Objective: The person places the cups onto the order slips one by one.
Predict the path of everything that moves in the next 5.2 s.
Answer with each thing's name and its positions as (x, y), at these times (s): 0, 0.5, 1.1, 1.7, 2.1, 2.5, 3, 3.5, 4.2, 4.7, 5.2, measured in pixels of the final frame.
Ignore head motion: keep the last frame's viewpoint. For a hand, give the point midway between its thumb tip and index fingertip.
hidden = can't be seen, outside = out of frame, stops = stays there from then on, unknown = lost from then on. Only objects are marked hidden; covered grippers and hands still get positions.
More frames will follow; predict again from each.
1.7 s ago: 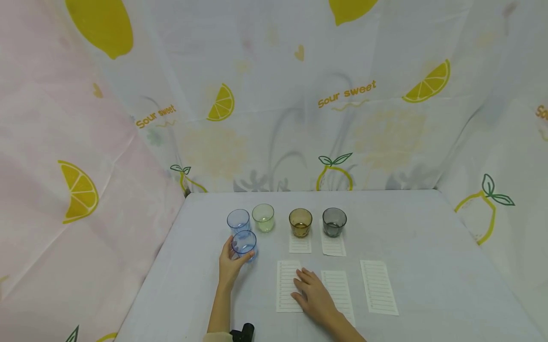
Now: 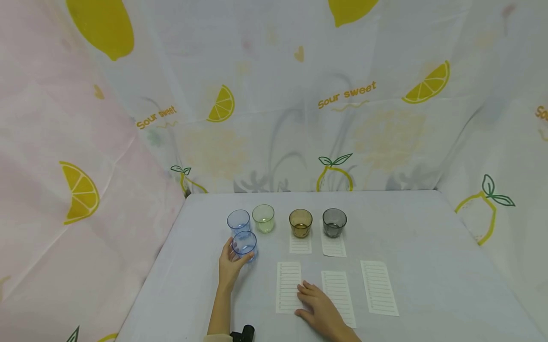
blue glass cup: (245, 246) (245, 246) (245, 246) (246, 244) (250, 244) (259, 248) (271, 253) (280, 257) (288, 264) stops
left hand: (237, 247) (237, 246) (238, 247) (239, 246) (243, 246) (253, 250) (265, 254) (275, 258) (283, 265) stops

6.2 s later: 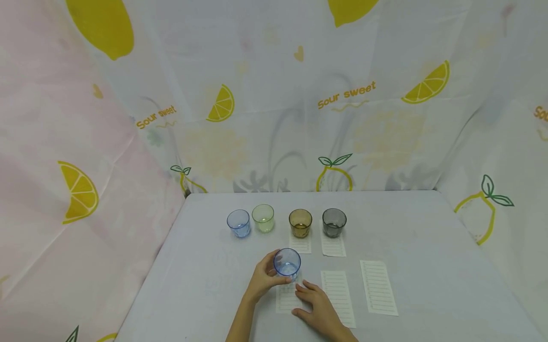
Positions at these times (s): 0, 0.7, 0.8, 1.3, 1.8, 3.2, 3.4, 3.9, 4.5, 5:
left hand: (281, 265) (250, 245) (245, 242) (227, 227) (225, 219) (231, 220) (231, 221) (231, 222) (231, 219) (231, 214)
right hand: (290, 303) (305, 292) (311, 290) (331, 292) (340, 303) (338, 311) stops

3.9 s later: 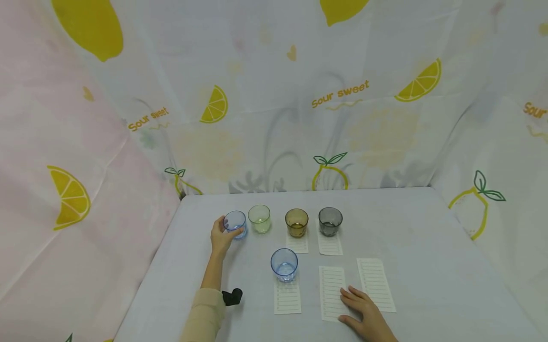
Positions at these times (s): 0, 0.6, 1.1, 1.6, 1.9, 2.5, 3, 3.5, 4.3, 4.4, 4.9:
blue glass cup: (235, 224) (235, 221) (236, 216) (244, 210) (249, 209) (267, 216) (283, 224) (298, 232) (314, 244) (315, 246) (319, 250)
left hand: (227, 224) (227, 220) (227, 216) (235, 210) (241, 210) (259, 216) (276, 224) (290, 231) (308, 243) (309, 245) (312, 248)

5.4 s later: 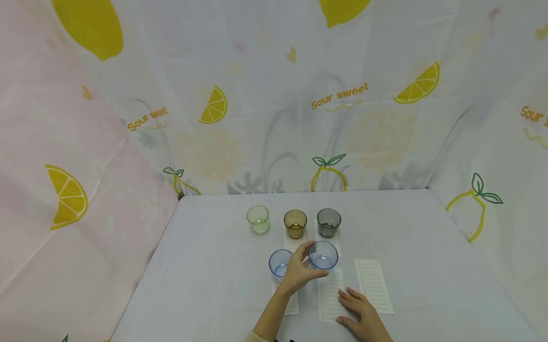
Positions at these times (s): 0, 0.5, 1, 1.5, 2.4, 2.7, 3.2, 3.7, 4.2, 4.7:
blue glass cup: (323, 257) (326, 264) (326, 269) (326, 270) (329, 274) stops
left hand: (317, 257) (320, 264) (321, 269) (321, 271) (324, 275) stops

